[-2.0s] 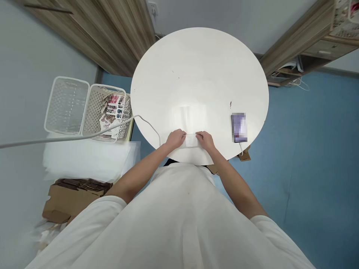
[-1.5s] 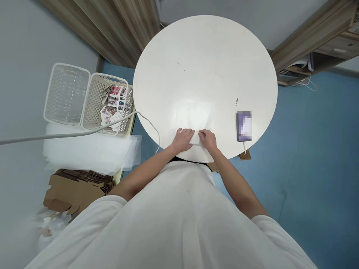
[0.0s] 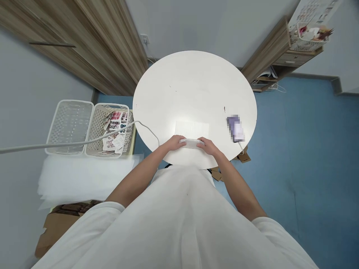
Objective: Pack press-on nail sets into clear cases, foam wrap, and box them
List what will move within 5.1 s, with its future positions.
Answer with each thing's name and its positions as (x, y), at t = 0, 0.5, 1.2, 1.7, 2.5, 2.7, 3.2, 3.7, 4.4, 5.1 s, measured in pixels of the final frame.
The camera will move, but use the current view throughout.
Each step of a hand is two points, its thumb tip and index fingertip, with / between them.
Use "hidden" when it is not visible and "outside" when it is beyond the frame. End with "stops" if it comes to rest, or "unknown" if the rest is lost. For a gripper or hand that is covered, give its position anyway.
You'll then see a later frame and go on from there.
white foam-wrapped nail case: (191, 142) (190, 141) (191, 139) (194, 143) (189, 148) (189, 147) (187, 147) (182, 147) (186, 146) (186, 146)
left hand: (186, 144)/(186, 143) (181, 140)/(176, 144) (181, 139)/(177, 131) (187, 151)/(191, 143) (187, 159)/(191, 148) (187, 162)/(193, 154) (184, 161)/(186, 150) (175, 148)/(170, 145) (182, 153)/(181, 153) (187, 162)/(190, 157)
right hand: (198, 145)/(196, 143) (199, 140)/(203, 144) (205, 141)/(209, 134) (200, 146)/(203, 143) (195, 150)/(192, 148) (196, 151)/(194, 146) (192, 155)/(193, 143) (186, 156)/(187, 144) (186, 156)/(187, 144) (188, 150)/(188, 144)

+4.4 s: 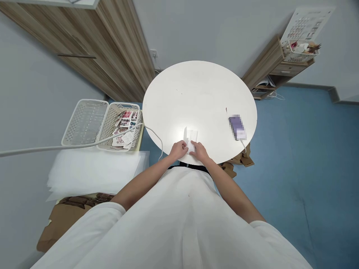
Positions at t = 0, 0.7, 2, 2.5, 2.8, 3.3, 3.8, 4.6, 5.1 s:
white foam-wrapped nail case: (190, 143) (191, 143) (190, 147) (192, 144) (193, 143) (195, 143) (194, 142) (172, 130) (155, 119)
left hand: (186, 149)/(186, 149) (191, 158)/(194, 154) (191, 154)/(193, 148) (190, 145)/(190, 143) (190, 145)/(188, 140) (187, 146)/(185, 144) (189, 151)/(188, 146) (169, 139)/(169, 134) (153, 131)/(152, 125)
right hand: (190, 153)/(191, 142) (192, 147)/(192, 141) (191, 158)/(191, 150) (194, 144)/(195, 145) (196, 140)/(194, 138) (205, 149)/(202, 143) (199, 150)/(196, 146) (180, 141)/(178, 135) (163, 131)/(162, 124)

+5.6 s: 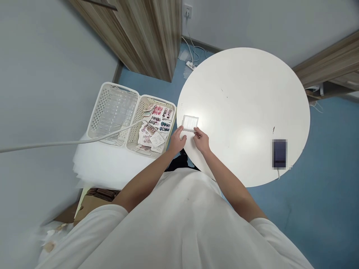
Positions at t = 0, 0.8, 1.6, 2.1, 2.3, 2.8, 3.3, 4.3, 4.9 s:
brown cardboard mailer box: (96, 207) (96, 207) (96, 207) (117, 207) (117, 207) (120, 205) (116, 207) (110, 204) (136, 179)
left hand: (184, 136)/(184, 126) (186, 141)/(177, 129) (170, 177)/(170, 176) (137, 210)/(132, 207) (141, 214)/(131, 210) (141, 216)/(135, 210) (124, 223)/(130, 217) (124, 224)/(114, 224) (122, 213)/(111, 206)
right hand: (196, 138)/(194, 128) (196, 146)/(197, 133) (181, 176)/(176, 175) (143, 206)/(137, 204) (138, 209)/(132, 204) (133, 205)/(128, 203) (139, 218)/(143, 215) (124, 211)/(103, 212) (158, 190)/(152, 176)

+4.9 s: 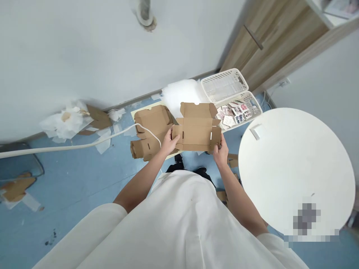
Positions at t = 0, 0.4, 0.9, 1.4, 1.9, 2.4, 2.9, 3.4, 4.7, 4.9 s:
brown cardboard mailer box: (197, 128) (254, 144) (299, 184) (302, 185) (303, 181) (304, 182) (303, 187) (302, 186) (309, 189) (304, 188)
left hand: (179, 135)/(175, 125) (217, 141)/(218, 130) (253, 162)/(258, 157) (260, 163)/(261, 158) (261, 165)/(263, 152) (256, 181)/(264, 182) (259, 181)/(262, 187) (261, 181)/(262, 184) (262, 186)/(279, 176) (263, 186)/(280, 176)
right hand: (217, 144)/(221, 133) (257, 166)/(256, 157) (283, 201)/(283, 194) (282, 205)/(286, 201) (277, 203)/(283, 205) (292, 196)/(301, 198) (295, 188)/(290, 188) (293, 189)/(291, 192) (286, 190)/(299, 186) (266, 192)/(283, 182)

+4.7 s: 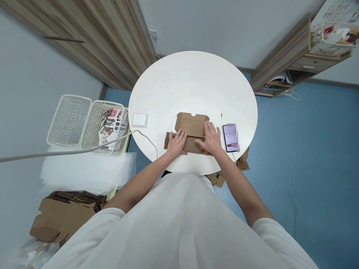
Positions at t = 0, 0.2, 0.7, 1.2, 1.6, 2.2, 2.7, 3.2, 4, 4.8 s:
left hand: (187, 153)/(188, 133) (186, 153)/(188, 133) (171, 147)/(165, 135) (169, 143)/(170, 136) (172, 146)/(173, 136) (174, 142)/(173, 140) (173, 143)/(172, 141) (170, 144)/(170, 140) (172, 157)/(171, 132) (175, 155)/(177, 132)
right hand: (197, 140)/(204, 125) (193, 154)/(195, 134) unknown

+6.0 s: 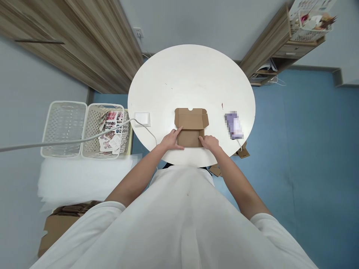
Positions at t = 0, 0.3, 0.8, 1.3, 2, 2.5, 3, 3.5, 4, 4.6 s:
white foam-wrapped nail case: (142, 119) (142, 119) (142, 119) (142, 119) (142, 119) (142, 119) (143, 119) (159, 132) (164, 135) (196, 130)
brown cardboard mailer box: (191, 129) (191, 129) (193, 128) (195, 125) (197, 121) stops
left hand: (184, 149)/(182, 127) (184, 149)/(182, 127) (186, 149)/(178, 127) (182, 139)/(183, 136) (180, 140)/(177, 135) (145, 132)/(141, 130) (138, 122)/(138, 118) (154, 136)/(155, 131) (158, 140)/(159, 135) (190, 134)/(190, 130)
right hand: (200, 137)/(204, 142) (202, 138)/(204, 140) (200, 139)/(206, 139) (209, 143)/(207, 138) (211, 143)/(214, 135) (165, 135)/(165, 131) (150, 122)/(152, 116) (163, 136)/(167, 129) unknown

